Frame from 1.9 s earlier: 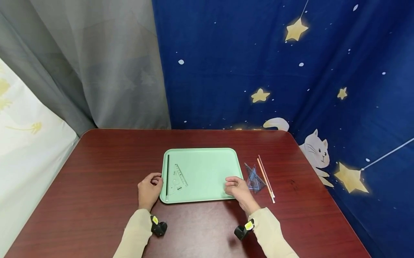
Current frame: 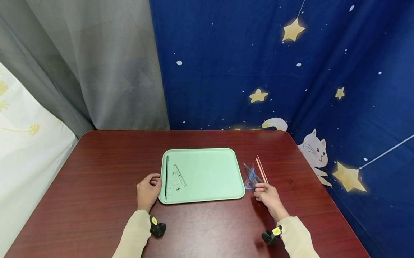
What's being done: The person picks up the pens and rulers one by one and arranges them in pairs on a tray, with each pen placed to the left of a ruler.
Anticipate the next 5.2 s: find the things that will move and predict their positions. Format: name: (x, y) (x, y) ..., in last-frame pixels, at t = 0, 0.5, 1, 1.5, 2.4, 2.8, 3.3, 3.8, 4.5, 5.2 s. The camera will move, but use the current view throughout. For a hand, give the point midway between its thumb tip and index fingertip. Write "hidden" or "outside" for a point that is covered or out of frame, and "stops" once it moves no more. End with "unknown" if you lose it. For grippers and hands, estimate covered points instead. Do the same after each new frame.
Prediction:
right hand: (252, 191) (260, 190) (264, 189) (267, 189) (267, 190) (267, 191) (266, 191) (264, 190) (260, 189) (255, 190)

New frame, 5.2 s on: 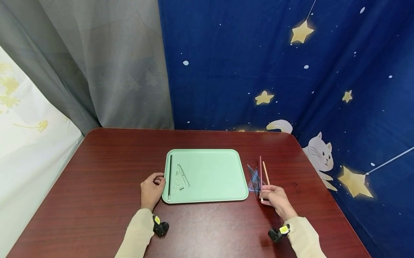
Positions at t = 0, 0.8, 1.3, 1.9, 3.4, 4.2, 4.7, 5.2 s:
pink striped pencil: (261, 178) (253, 178) (248, 178) (243, 178) (225, 177) (217, 176) (211, 176) (205, 175)
right hand: (258, 192) (250, 191) (245, 193) (240, 193) (222, 191) (213, 191) (208, 190) (202, 189)

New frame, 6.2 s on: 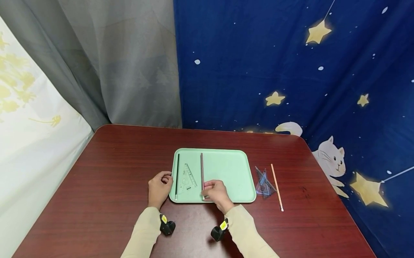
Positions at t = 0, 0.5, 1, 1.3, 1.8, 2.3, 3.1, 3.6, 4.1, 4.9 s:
right hand: (198, 190) (196, 191) (196, 191) (197, 191) (197, 190) (196, 190) (196, 191) (201, 190) (208, 187) (219, 188)

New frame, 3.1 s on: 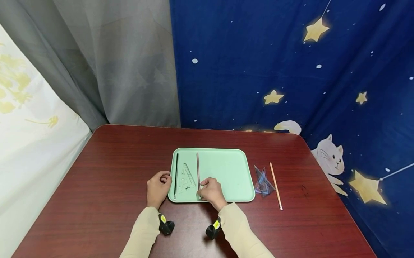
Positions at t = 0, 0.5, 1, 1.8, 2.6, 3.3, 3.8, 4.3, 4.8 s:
right hand: (195, 190) (200, 189) (207, 187) (217, 187) (225, 187) (234, 188) (242, 188) (251, 187) (257, 187)

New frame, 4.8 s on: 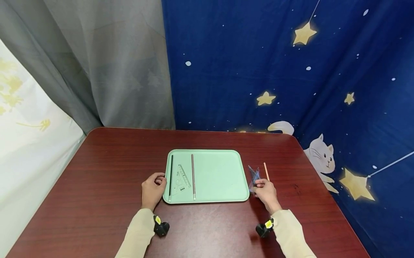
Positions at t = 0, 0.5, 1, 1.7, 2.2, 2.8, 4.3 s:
clear blue triangle ruler: (255, 177) (255, 177) (256, 180) (256, 181) (257, 186) (257, 190) (250, 179)
right hand: (251, 187) (254, 187) (255, 186) (257, 189) (256, 193) (258, 191) (253, 182)

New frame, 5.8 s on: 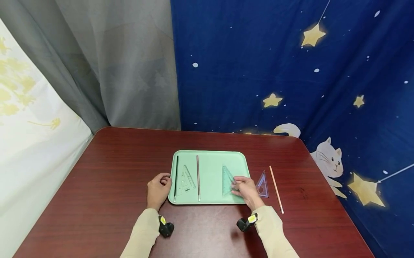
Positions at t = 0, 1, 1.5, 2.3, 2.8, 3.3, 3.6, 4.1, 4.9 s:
clear blue triangle ruler: (228, 182) (213, 181) stops
right hand: (230, 184) (213, 182) (217, 182) (230, 186) (243, 189) (253, 192) (259, 194) (270, 197) (275, 202)

